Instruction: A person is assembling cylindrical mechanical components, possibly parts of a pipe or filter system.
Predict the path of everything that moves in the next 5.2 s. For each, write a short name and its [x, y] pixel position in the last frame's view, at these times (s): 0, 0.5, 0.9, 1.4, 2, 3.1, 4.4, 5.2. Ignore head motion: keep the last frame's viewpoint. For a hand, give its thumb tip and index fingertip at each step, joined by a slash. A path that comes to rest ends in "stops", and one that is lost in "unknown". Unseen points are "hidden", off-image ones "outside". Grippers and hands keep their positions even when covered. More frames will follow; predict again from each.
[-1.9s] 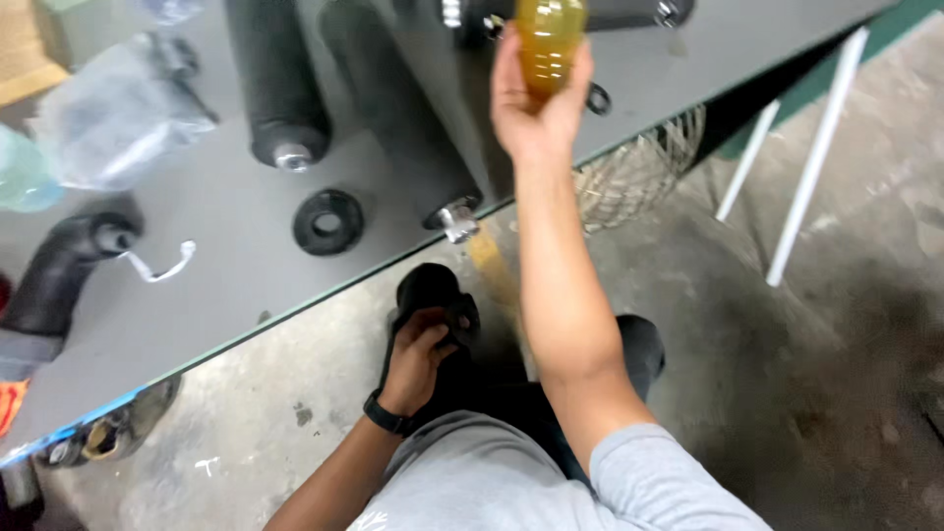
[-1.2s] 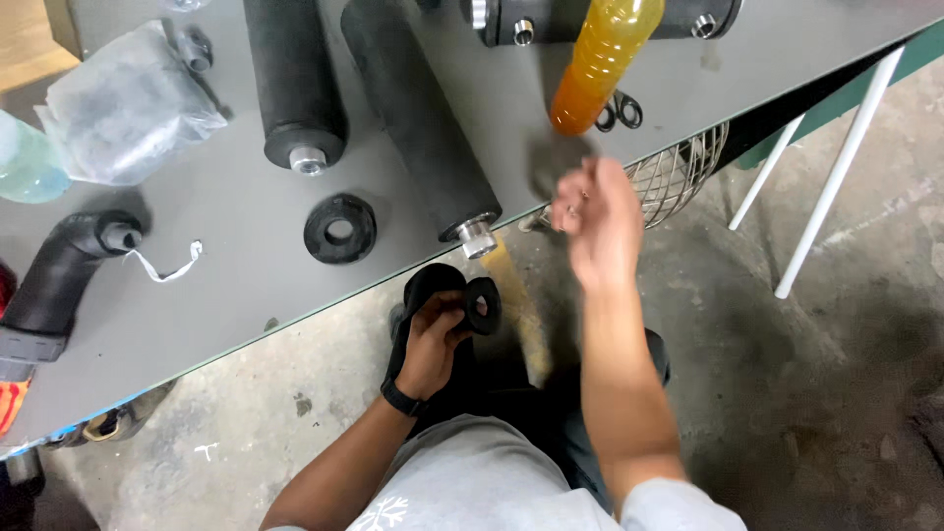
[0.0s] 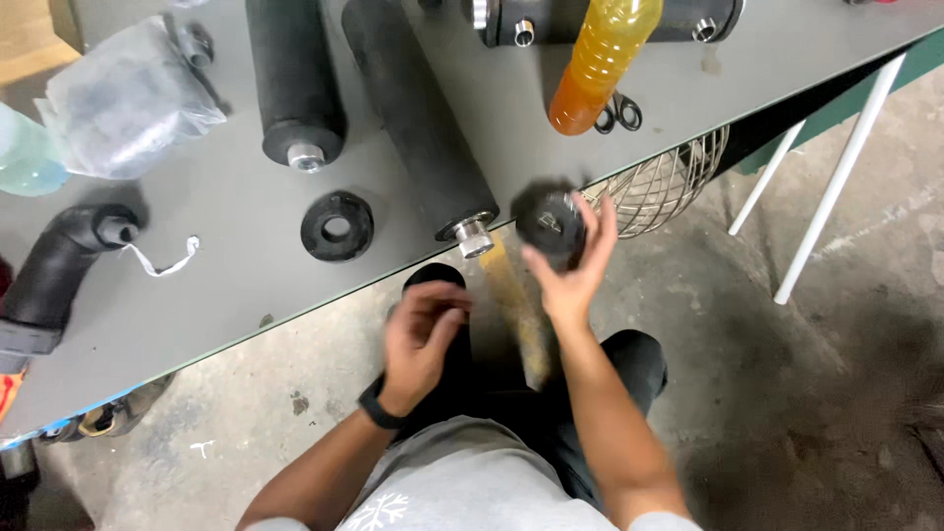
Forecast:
black foam ring: [549, 224] [509, 158] stops
black foam ring: [336, 226] [336, 226] [368, 238] [383, 254] [470, 312] [558, 304] [752, 430] [689, 408]
black foam-covered cylinder with metal fittings: [419, 121] [419, 121] [419, 121] [419, 121] [419, 121] [419, 121] [601, 381] [599, 384]
left hand: [457, 312]/[454, 290] [347, 261]/[334, 244] [383, 263]/[372, 251] [396, 284]/[383, 269] [473, 348]/[467, 327] [439, 271]/[456, 231] [593, 444]/[619, 326] [596, 424]/[623, 353]
right hand: [521, 251]/[612, 200] [509, 226]/[606, 158] [519, 201]/[628, 138] [622, 214]/[699, 155] [594, 247]/[612, 238] [538, 340]/[589, 266] [775, 502]/[801, 386] [705, 441]/[698, 361]

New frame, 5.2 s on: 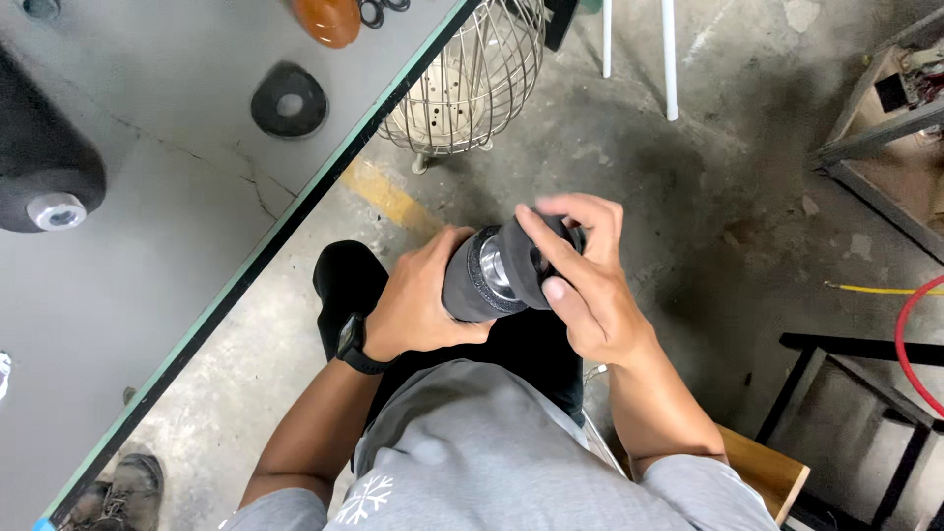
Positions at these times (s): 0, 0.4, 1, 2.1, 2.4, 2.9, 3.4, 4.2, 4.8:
black foam ring: [531, 260] [531, 261] [529, 260] [485, 269] [479, 245] [477, 242] [471, 247] [487, 275] [489, 257]
black foam-covered cylinder with metal fittings: [472, 280] [470, 281] [469, 290] [456, 293] [453, 281] [454, 279] [448, 283] [455, 299] [458, 286]
left hand: [492, 317]/[484, 240] [488, 320]/[480, 244] [486, 329]/[479, 254] [479, 327]/[462, 258] [476, 321]/[454, 253] [480, 314]/[452, 252] [474, 319]/[447, 253] [475, 334]/[468, 262] [482, 325]/[463, 241]
right hand: [555, 281]/[520, 211] [537, 270]/[533, 221] [530, 269]/[523, 251] [501, 257]/[472, 255] [479, 283]/[487, 260] [494, 268]/[491, 256] [503, 267]/[490, 250] [495, 284]/[478, 261] [502, 272]/[472, 221]

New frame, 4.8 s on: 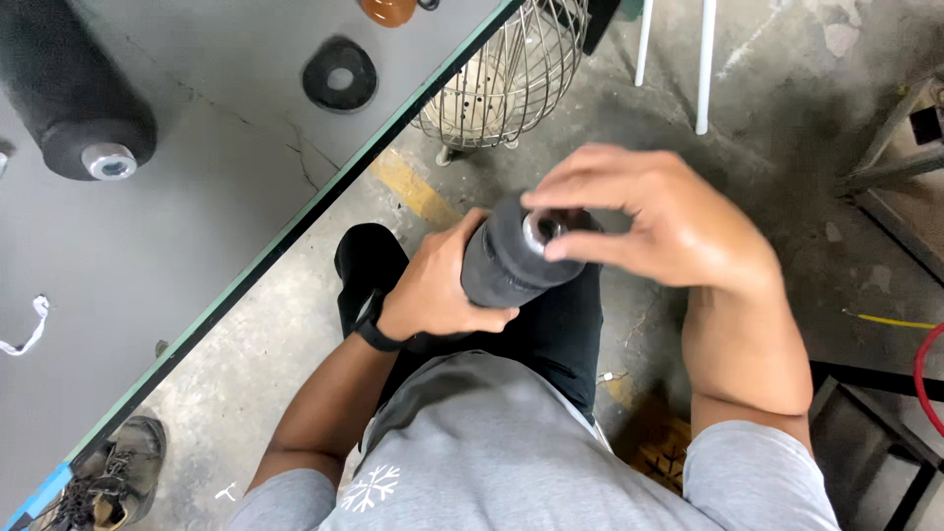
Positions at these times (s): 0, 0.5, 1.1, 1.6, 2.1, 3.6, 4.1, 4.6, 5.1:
black foam ring: [537, 240] [602, 188] [669, 133] [647, 162] [643, 171] [636, 157] [633, 143] [628, 121] [633, 108]
black foam-covered cylinder with metal fittings: [493, 270] [522, 228] [564, 169] [555, 183] [550, 194] [535, 204] [534, 198] [528, 193] [540, 197]

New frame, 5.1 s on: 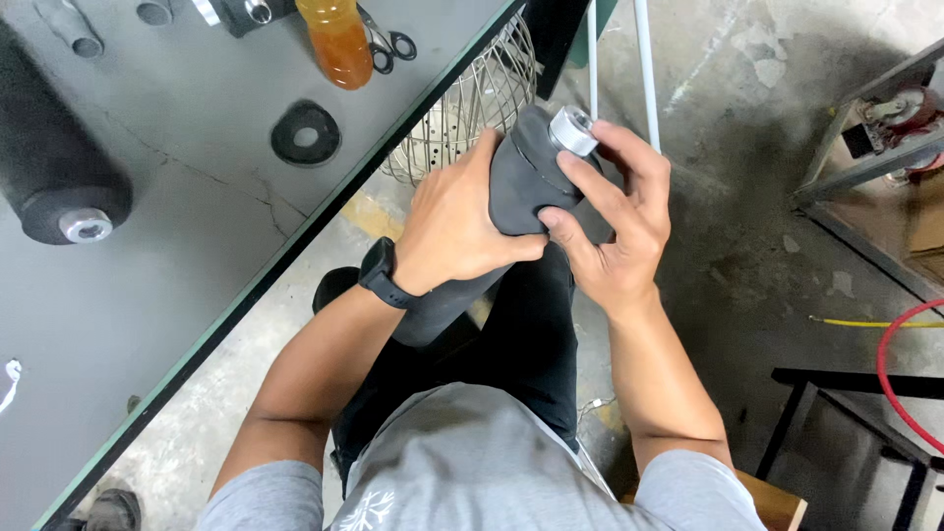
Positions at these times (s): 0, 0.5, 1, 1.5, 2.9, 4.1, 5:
black foam ring: [553, 150] [559, 157] [567, 159] [565, 160] [549, 121] [509, 183] [525, 199]
black foam-covered cylinder with metal fittings: [490, 233] [502, 234] [517, 235] [515, 266] [491, 250] [488, 291] [475, 305]
left hand: [545, 238]/[502, 163] [557, 236]/[500, 170] [526, 228]/[504, 153] [527, 304]/[529, 169] [536, 241]/[504, 153] [477, 313]/[485, 230] [518, 314]/[518, 212]
right hand: [549, 210]/[567, 159] [545, 203]/[566, 161] [509, 215]/[624, 137] [544, 230]/[654, 122] [578, 159]/[560, 131] [522, 245]/[535, 191] [568, 261]/[539, 210]

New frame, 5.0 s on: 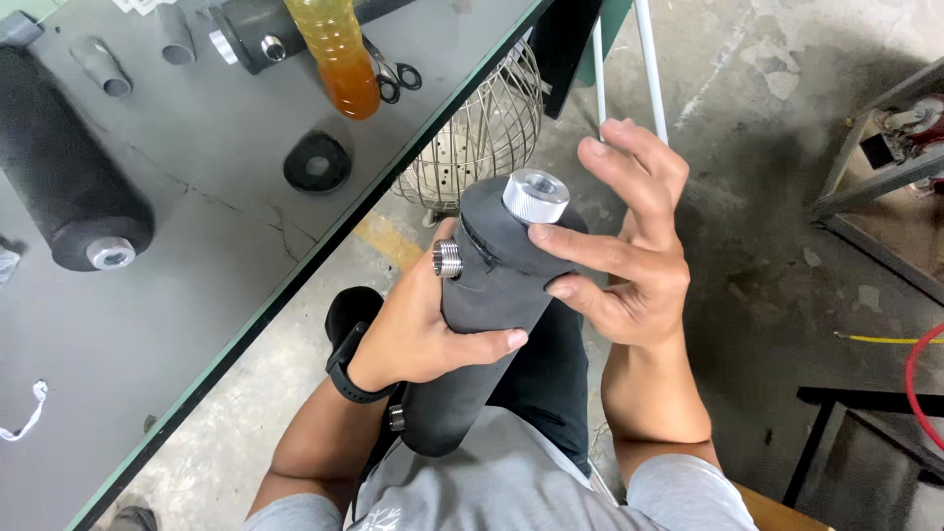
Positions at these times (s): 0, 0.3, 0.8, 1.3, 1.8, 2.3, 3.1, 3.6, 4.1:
black foam ring: [519, 226] [515, 216] [511, 209] [505, 204] [518, 205] [513, 206] [510, 201] [524, 204] [534, 200]
black foam-covered cylinder with metal fittings: [475, 327] [467, 317] [468, 312] [466, 304] [467, 283] [464, 280] [463, 276] [459, 277] [448, 274]
left hand: [517, 337]/[516, 236] [520, 326]/[477, 234] [525, 319]/[485, 224] [521, 307]/[466, 214] [520, 289]/[462, 219] [516, 286]/[459, 217] [513, 284]/[459, 217] [513, 285]/[467, 221] [515, 280]/[476, 209]
right hand: [561, 286]/[533, 236] [543, 283]/[529, 220] [545, 273]/[522, 208] [522, 283]/[533, 211] [534, 239]/[544, 226] [548, 218]/[542, 229] [535, 214]/[526, 214] [552, 207]/[544, 218] [547, 200]/[545, 210]

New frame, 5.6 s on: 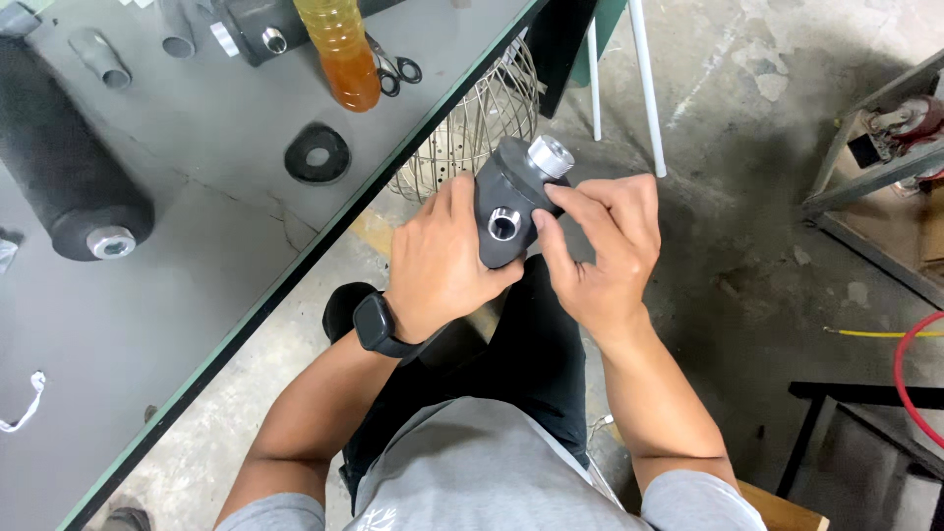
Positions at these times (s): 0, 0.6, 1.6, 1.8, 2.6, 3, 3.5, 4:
black foam ring: [531, 173] [536, 191] [534, 192] [534, 201] [533, 198] [530, 195] [533, 204] [526, 191]
black foam-covered cylinder with metal fittings: [475, 257] [479, 280] [489, 274] [484, 290] [477, 284] [477, 282] [472, 277] [470, 268]
left hand: [524, 262]/[472, 190] [541, 283]/[484, 219] [534, 280]/[500, 193] [534, 297]/[500, 211] [539, 285]/[486, 209] [532, 279]/[482, 204] [525, 279]/[476, 195] [527, 270]/[468, 179]
right hand: [543, 202]/[547, 188] [536, 241]/[540, 193] [538, 242]/[542, 199] [565, 251]/[539, 207] [551, 233]/[550, 216] [530, 237]/[544, 206] [518, 234]/[534, 207] [521, 258]/[628, 166]

